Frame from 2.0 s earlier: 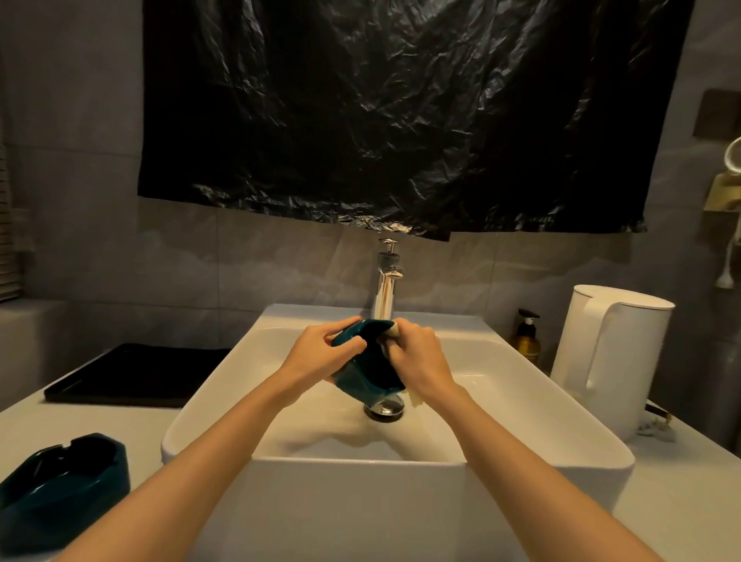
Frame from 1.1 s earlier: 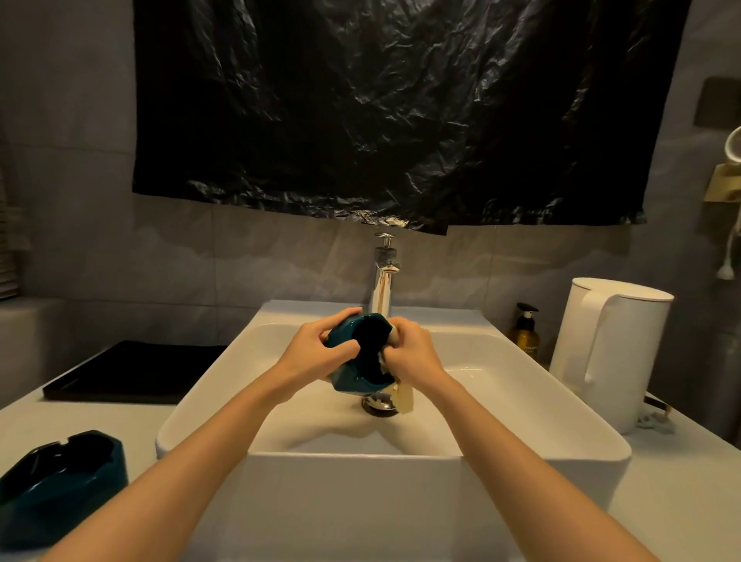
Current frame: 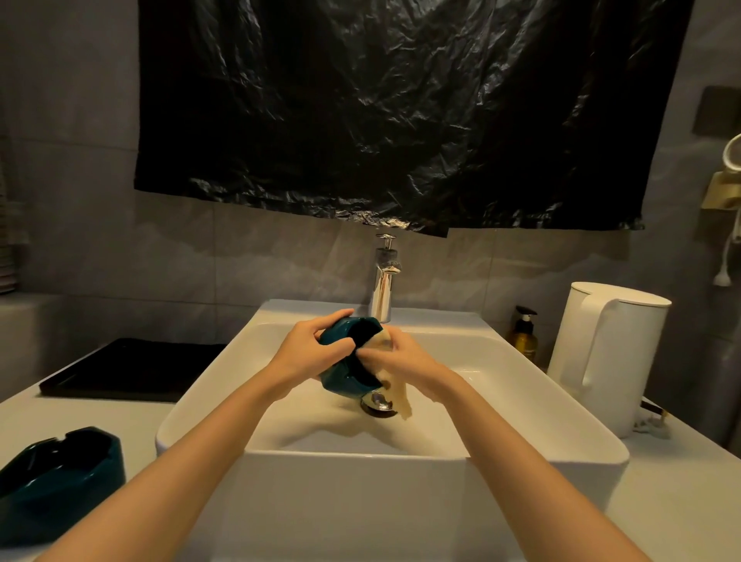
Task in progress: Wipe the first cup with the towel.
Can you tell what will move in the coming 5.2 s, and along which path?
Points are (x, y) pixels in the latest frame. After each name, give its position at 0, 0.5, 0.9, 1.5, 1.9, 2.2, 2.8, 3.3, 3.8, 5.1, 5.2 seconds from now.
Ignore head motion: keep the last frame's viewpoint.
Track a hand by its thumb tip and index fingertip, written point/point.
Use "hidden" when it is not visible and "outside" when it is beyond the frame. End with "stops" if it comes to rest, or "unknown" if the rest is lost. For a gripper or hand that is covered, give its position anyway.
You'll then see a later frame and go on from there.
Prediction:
dark teal faceted ceramic cup: (351, 357) (358, 366) (358, 371) (359, 349) (358, 356) (351, 364) (347, 365) (351, 374) (354, 360) (353, 362) (357, 368)
yellow polka-dot towel: (393, 380) (390, 385) (392, 387) (389, 391) (396, 389) (384, 387) (386, 382) (394, 391) (390, 386) (385, 390) (400, 399)
left hand: (352, 338)/(353, 305) (358, 345)/(364, 317) (356, 345)/(369, 322) (366, 328)/(359, 298) (359, 343)/(359, 310) (353, 336)/(355, 313) (346, 331)/(354, 325) (353, 338)/(360, 327) (355, 349)/(358, 320) (357, 350)/(361, 320) (360, 355)/(368, 324)
right hand: (357, 349)/(357, 332) (380, 339)/(381, 347) (378, 343)/(373, 339) (386, 334)/(385, 332) (381, 349)/(380, 340) (371, 348)/(363, 340) (364, 333)/(358, 344) (373, 352)/(361, 346) (379, 354)/(373, 343) (380, 354)/(368, 337) (379, 346)/(367, 330)

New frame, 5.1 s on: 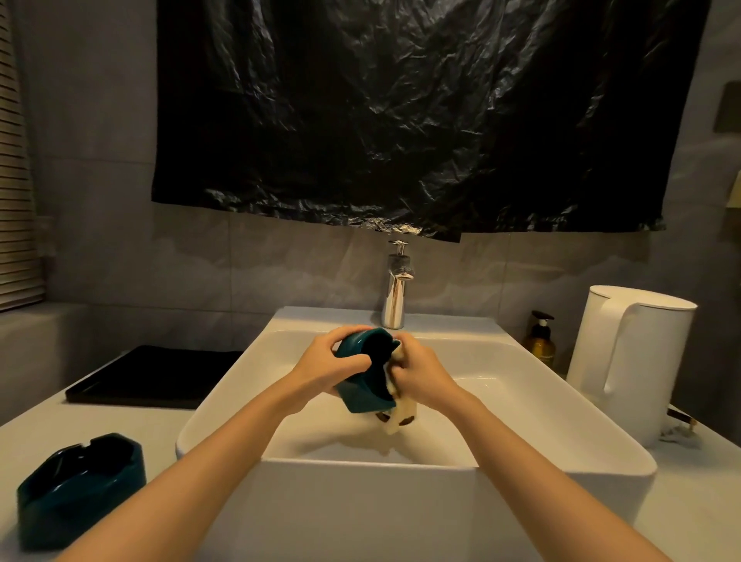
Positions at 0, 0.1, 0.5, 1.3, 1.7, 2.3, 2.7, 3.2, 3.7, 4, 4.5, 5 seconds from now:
dark teal faceted ceramic cup: (367, 370) (371, 375) (371, 376) (370, 379) (366, 361) (392, 328) (379, 327) (351, 338) (349, 345) (352, 349) (359, 361) (363, 354)
yellow polka-dot towel: (399, 397) (415, 407) (408, 409) (408, 397) (407, 382) (415, 317) (396, 328) (398, 333) (385, 373) (390, 379) (357, 325) (394, 380)
left hand: (371, 357)/(375, 327) (374, 363)/(382, 332) (372, 361)/(372, 335) (374, 364)/(379, 345) (366, 347)/(365, 331) (378, 325)/(400, 342) (367, 310)/(377, 314) (349, 323)/(350, 325) (350, 321)/(352, 324) (355, 324)/(357, 328) (371, 342)/(370, 336) (376, 351)/(375, 341)
right hand: (394, 361)/(382, 344) (393, 353)/(381, 337) (386, 356)/(373, 338) (383, 350)/(384, 346) (391, 350)/(376, 347) (411, 325)/(418, 295) (384, 332)/(395, 296) (407, 311)/(414, 300) (367, 327)/(359, 300) (367, 326)/(359, 302) (372, 341)/(351, 327) (380, 327)/(360, 313)

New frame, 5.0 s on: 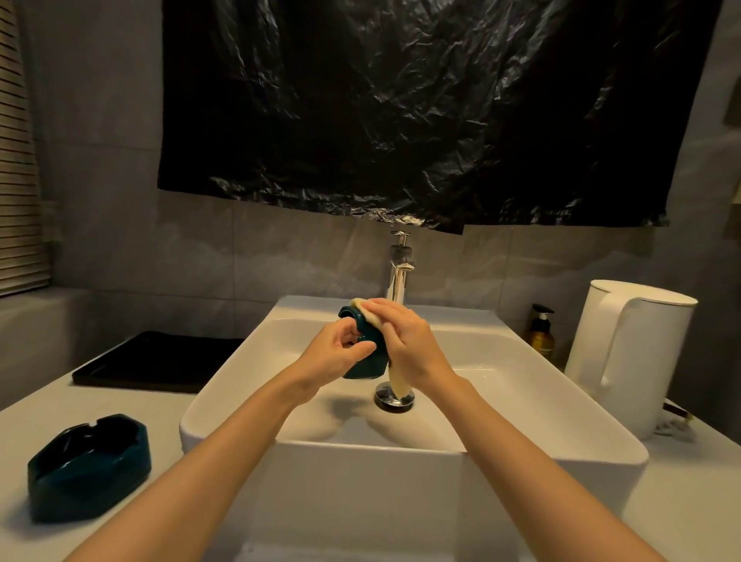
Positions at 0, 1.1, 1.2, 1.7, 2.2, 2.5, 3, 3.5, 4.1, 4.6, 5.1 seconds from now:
dark teal faceted ceramic cup: (364, 342) (381, 332) (382, 329) (392, 327) (379, 331) (364, 334) (361, 336) (353, 332) (376, 336) (387, 332) (374, 323)
yellow polka-dot towel: (394, 369) (412, 364) (410, 351) (408, 378) (406, 372) (384, 291) (376, 298) (368, 290) (419, 378) (420, 380) (412, 374)
left hand: (377, 339)/(375, 329) (387, 347)/(388, 330) (388, 342)/(389, 324) (396, 340)/(395, 314) (384, 334)/(381, 311) (380, 339)/(378, 317) (375, 339)/(369, 318) (378, 337)/(376, 309) (383, 353)/(385, 326) (394, 365)/(399, 333) (366, 309)/(376, 301)
right hand: (381, 316)/(361, 302) (400, 291)/(381, 295) (409, 290)/(388, 292) (393, 295)/(378, 306) (387, 300)/(377, 286) (382, 312)/(365, 294) (383, 315)/(361, 299) (377, 323)/(352, 301) (398, 300)/(374, 295) (393, 302)/(382, 321) (364, 313)/(377, 278)

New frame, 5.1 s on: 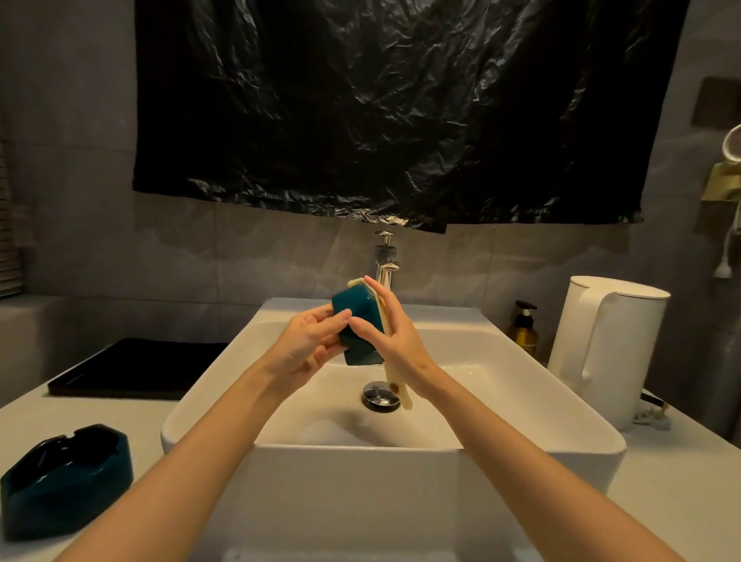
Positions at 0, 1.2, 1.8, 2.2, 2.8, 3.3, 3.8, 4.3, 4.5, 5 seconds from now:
dark teal faceted ceramic cup: (359, 323) (356, 334) (370, 325) (350, 332) (334, 334) (336, 327) (335, 321) (316, 308) (330, 309) (299, 303)
yellow polka-dot towel: (397, 373) (385, 374) (399, 356) (389, 355) (377, 369) (388, 379) (386, 373) (379, 381) (368, 371) (361, 383)
left hand: (350, 309)/(360, 302) (367, 341)/(373, 330) (366, 324)/(375, 305) (345, 307)/(360, 306) (326, 299)/(342, 304) (318, 296)/(335, 299) (312, 295)/(328, 296) (288, 292)/(308, 287) (298, 293)/(318, 290) (271, 292)/(295, 288)
right hand: (348, 313)/(361, 279) (375, 299)/(355, 292) (399, 291)/(382, 287) (380, 297)/(373, 286) (369, 313)/(359, 282) (376, 315)/(369, 290) (373, 315)/(367, 283) (370, 321)/(357, 305) (374, 316)/(361, 288) (353, 341)/(340, 305)

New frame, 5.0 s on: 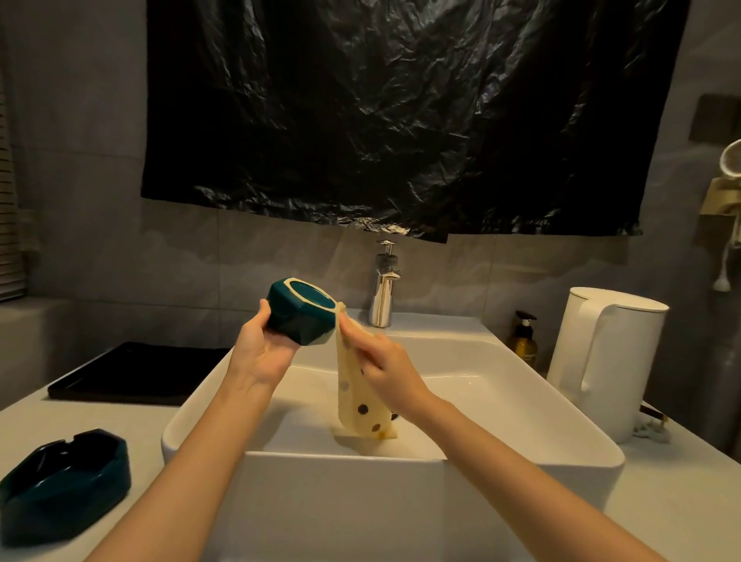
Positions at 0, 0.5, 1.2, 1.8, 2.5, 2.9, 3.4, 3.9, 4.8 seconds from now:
dark teal faceted ceramic cup: (301, 311) (298, 316) (295, 315) (331, 344) (333, 333) (332, 328) (323, 324) (318, 325) (396, 308)
yellow polka-dot towel: (361, 392) (355, 382) (359, 387) (372, 391) (376, 390) (380, 392) (380, 395) (367, 396) (532, 337)
left hand: (273, 300)/(297, 296) (277, 305)/(303, 306) (273, 306)/(295, 305) (326, 312)/(340, 310) (319, 306)/(336, 308) (315, 304)/(328, 305) (304, 299)/(323, 301) (305, 301)/(321, 304) (394, 283)/(402, 281)
right hand: (353, 349)/(341, 313) (347, 358)/(322, 311) (353, 371)/(320, 318) (352, 342)/(332, 299) (367, 334)/(350, 302) (364, 327)/(346, 295) (365, 335)/(346, 313) (363, 334)/(339, 320) (489, 254)/(466, 254)

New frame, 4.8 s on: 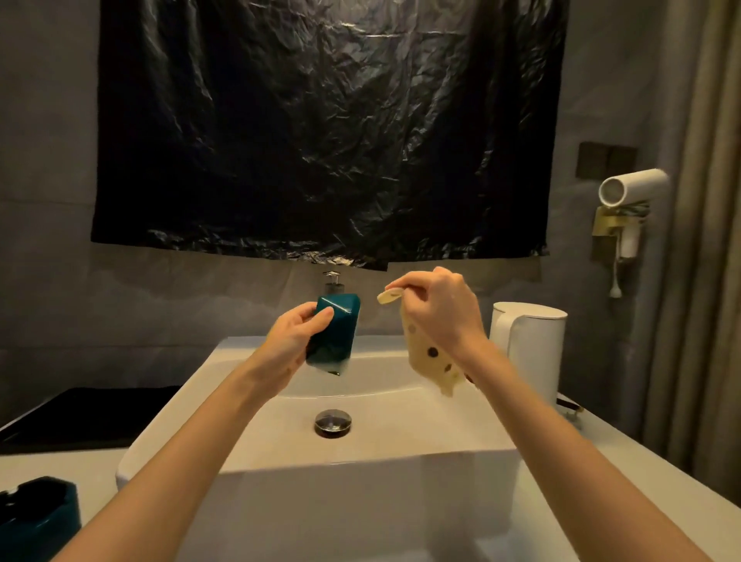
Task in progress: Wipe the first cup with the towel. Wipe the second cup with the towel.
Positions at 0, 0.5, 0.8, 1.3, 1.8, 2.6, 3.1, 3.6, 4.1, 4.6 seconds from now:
dark teal faceted ceramic cup: (333, 333) (445, 376) (468, 401) (370, 429) (6, 530) outside outside outside stops
dark teal faceted ceramic cup: (35, 521) (35, 521) (35, 521) (35, 521) (35, 521) (35, 521) (35, 521) outside (21, 532) (14, 429)
yellow polka-dot towel: (430, 348) (611, 516) (587, 538) (587, 538) hidden hidden hidden hidden hidden hidden
left hand: (331, 311)/(340, 308) (446, 358)/(452, 350) (467, 383)/(476, 376) (370, 421)/(383, 412) outside/(22, 537) outside outside outside outside outside
right hand: (406, 282)/(389, 284) (544, 433)/(534, 430) (532, 442)/(514, 397) (394, 442)/(365, 373) outside/(66, 484) outside outside outside outside/(10, 536) (7, 471)/(6, 434)

